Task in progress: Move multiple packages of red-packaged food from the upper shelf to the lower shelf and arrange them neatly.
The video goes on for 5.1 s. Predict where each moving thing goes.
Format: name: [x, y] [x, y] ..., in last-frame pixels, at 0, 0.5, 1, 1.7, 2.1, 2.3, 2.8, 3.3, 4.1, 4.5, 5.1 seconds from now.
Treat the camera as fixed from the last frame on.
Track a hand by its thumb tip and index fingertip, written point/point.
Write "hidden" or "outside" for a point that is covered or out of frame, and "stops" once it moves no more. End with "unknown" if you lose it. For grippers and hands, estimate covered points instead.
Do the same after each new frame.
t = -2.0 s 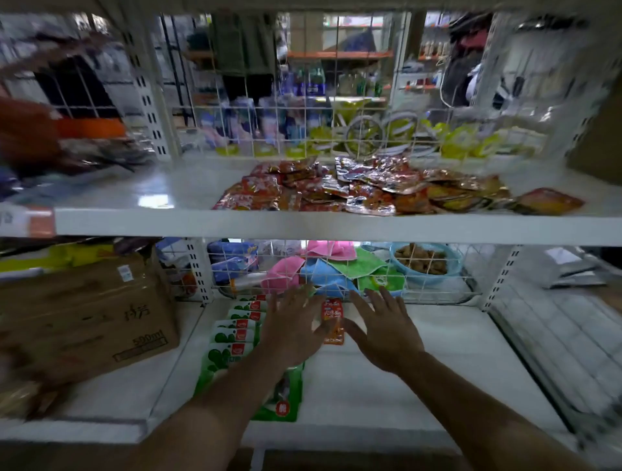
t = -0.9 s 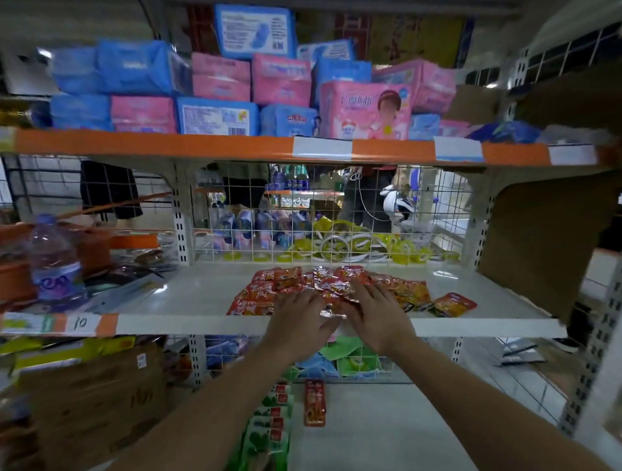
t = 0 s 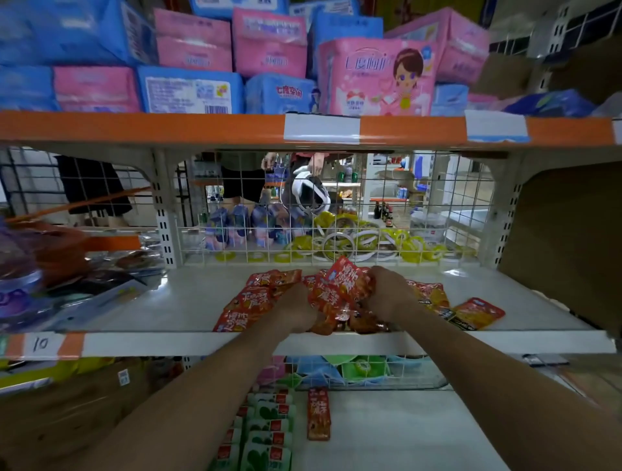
red snack packet: [326, 298] [312, 291] [307, 356] [298, 431] [308, 417] [312, 416] [323, 426] [322, 426] [317, 410] [317, 410] hidden
red snack packet: [348, 282] [360, 290] [364, 359] [343, 429] [336, 410] [338, 406] [350, 421] [346, 423] [318, 440] stops
left hand: [325, 315]/[314, 297] [317, 313]/[308, 289] [311, 392]/[296, 345] [297, 457]/[297, 426] [308, 436]/[303, 417] [311, 428]/[309, 419] [316, 435]/[313, 420] [315, 433]/[311, 420] [308, 417]/[307, 404] [310, 414]/[307, 402] [313, 416]/[305, 388]
right hand: [363, 297]/[367, 280] [359, 315]/[362, 298] [360, 399]/[360, 368] [349, 454]/[344, 437] [335, 433]/[335, 422] [332, 426]/[335, 414] [346, 436]/[352, 426] [342, 436]/[349, 427] [313, 449]/[327, 435] [318, 439]/[334, 421] [322, 420]/[332, 386]

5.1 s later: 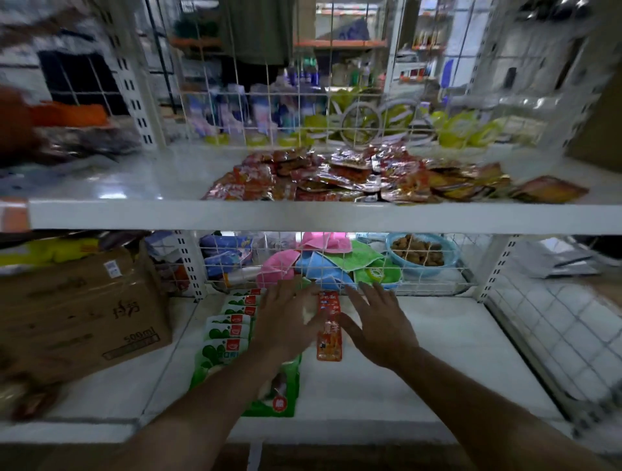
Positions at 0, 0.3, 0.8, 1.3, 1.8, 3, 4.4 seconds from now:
red snack packet: hidden hidden hidden hidden [251, 174] [306, 153] [321, 316]
red snack packet: hidden hidden hidden hidden [312, 170] [414, 127] [348, 312]
left hand: [327, 307]/[317, 281] [325, 306]/[313, 271] [317, 240]/[298, 190] [234, 180]/[199, 193] [273, 183]/[226, 188] [298, 188]/[290, 133] [319, 331]/[314, 305]
right hand: [337, 312]/[348, 280] [340, 310]/[348, 268] [342, 238]/[359, 189] [338, 164]/[343, 167] [337, 182]/[333, 180] [395, 189]/[399, 159] [351, 326]/[348, 316]

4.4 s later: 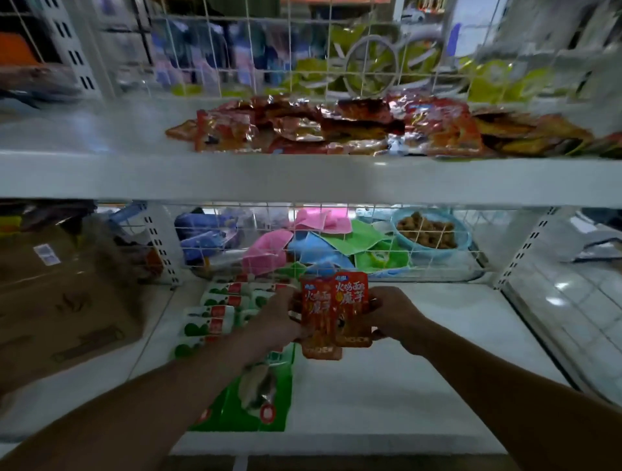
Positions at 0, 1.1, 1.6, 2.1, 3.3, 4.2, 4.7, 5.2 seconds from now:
red snack packet: [318, 313] [327, 342] [325, 320] [325, 320] hidden hidden hidden hidden
red snack packet: [352, 309] [354, 343] [329, 355] stops
red snack packet: hidden hidden hidden hidden hidden hidden [438, 127] [447, 138]
left hand: [315, 332]/[310, 299] [328, 350]/[321, 310] [317, 330]/[319, 307] [309, 332]/[312, 303] [322, 309]/[306, 261] [361, 96]/[319, 77] [399, 67]/[384, 71] [427, 91]/[393, 109]
right hand: [355, 326]/[351, 313] [349, 351]/[354, 337] [327, 360]/[342, 343] [321, 360]/[339, 341] [357, 324]/[363, 260] [438, 89]/[453, 74] [424, 118]/[472, 126] [443, 126]/[462, 124]

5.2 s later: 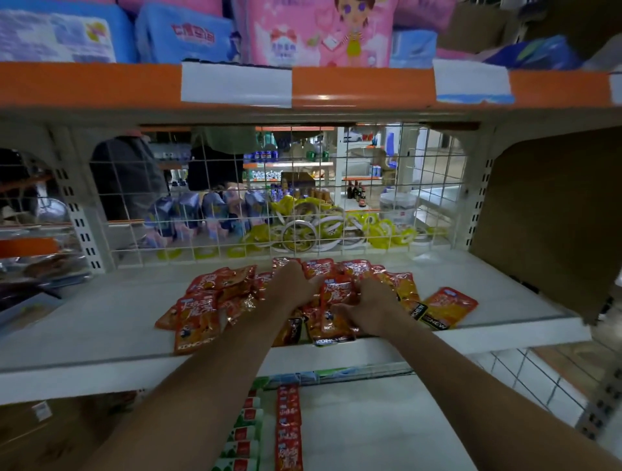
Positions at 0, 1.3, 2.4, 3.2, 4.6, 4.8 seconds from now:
red snack packet: [316, 270] [288, 274] outside outside outside [268, 470]
red snack packet: [335, 309] [355, 285] [320, 459] [303, 437] outside outside
left hand: [324, 276]/[305, 288] [302, 295]/[304, 278] outside/[257, 449] outside/[266, 452] [281, 466]/[276, 458] outside/[267, 458]
right hand: [330, 305]/[345, 296] [343, 299]/[360, 276] outside/[315, 450] [309, 457]/[306, 433] outside outside

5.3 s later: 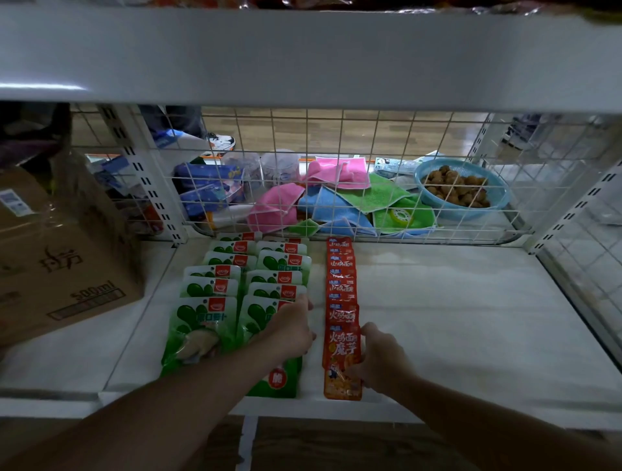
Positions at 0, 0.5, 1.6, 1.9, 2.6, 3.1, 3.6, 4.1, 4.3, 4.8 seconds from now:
left hand: [314, 332]/[311, 305] [340, 317]/[330, 295] [439, 274]/[391, 180] unknown
right hand: [341, 362]/[353, 333] [346, 338]/[360, 316] [491, 269]/[474, 170] unknown

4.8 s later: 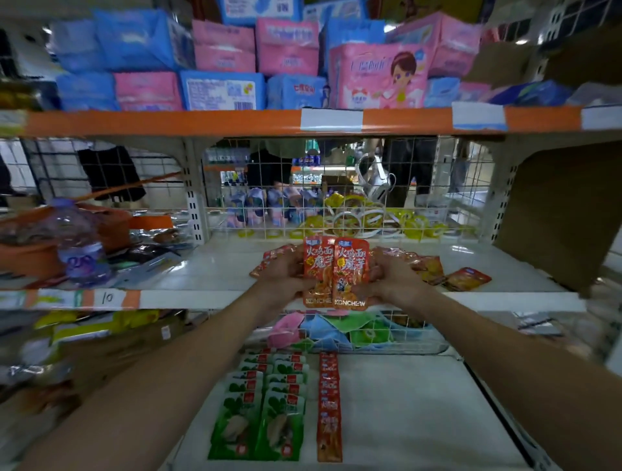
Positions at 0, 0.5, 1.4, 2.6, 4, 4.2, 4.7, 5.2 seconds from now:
red snack packet: [319, 272] [329, 351] [334, 373] [352, 370] [345, 352] stops
red snack packet: [351, 274] [364, 348] [358, 374] [376, 388] [350, 378] [349, 378] [349, 378] [348, 372]
left hand: [318, 285]/[321, 259] [323, 363]/[326, 338] [331, 381]/[328, 355] [354, 378]/[353, 363] [328, 370]/[328, 357] [328, 371]/[328, 357] [329, 374]/[328, 361] [342, 367]/[335, 351]
right hand: [353, 295]/[359, 277] [370, 369]/[369, 349] [362, 382]/[364, 373] [378, 395]/[382, 384] [352, 380]/[356, 376] [351, 381]/[356, 377] [354, 381]/[355, 377] [352, 372]/[362, 363]

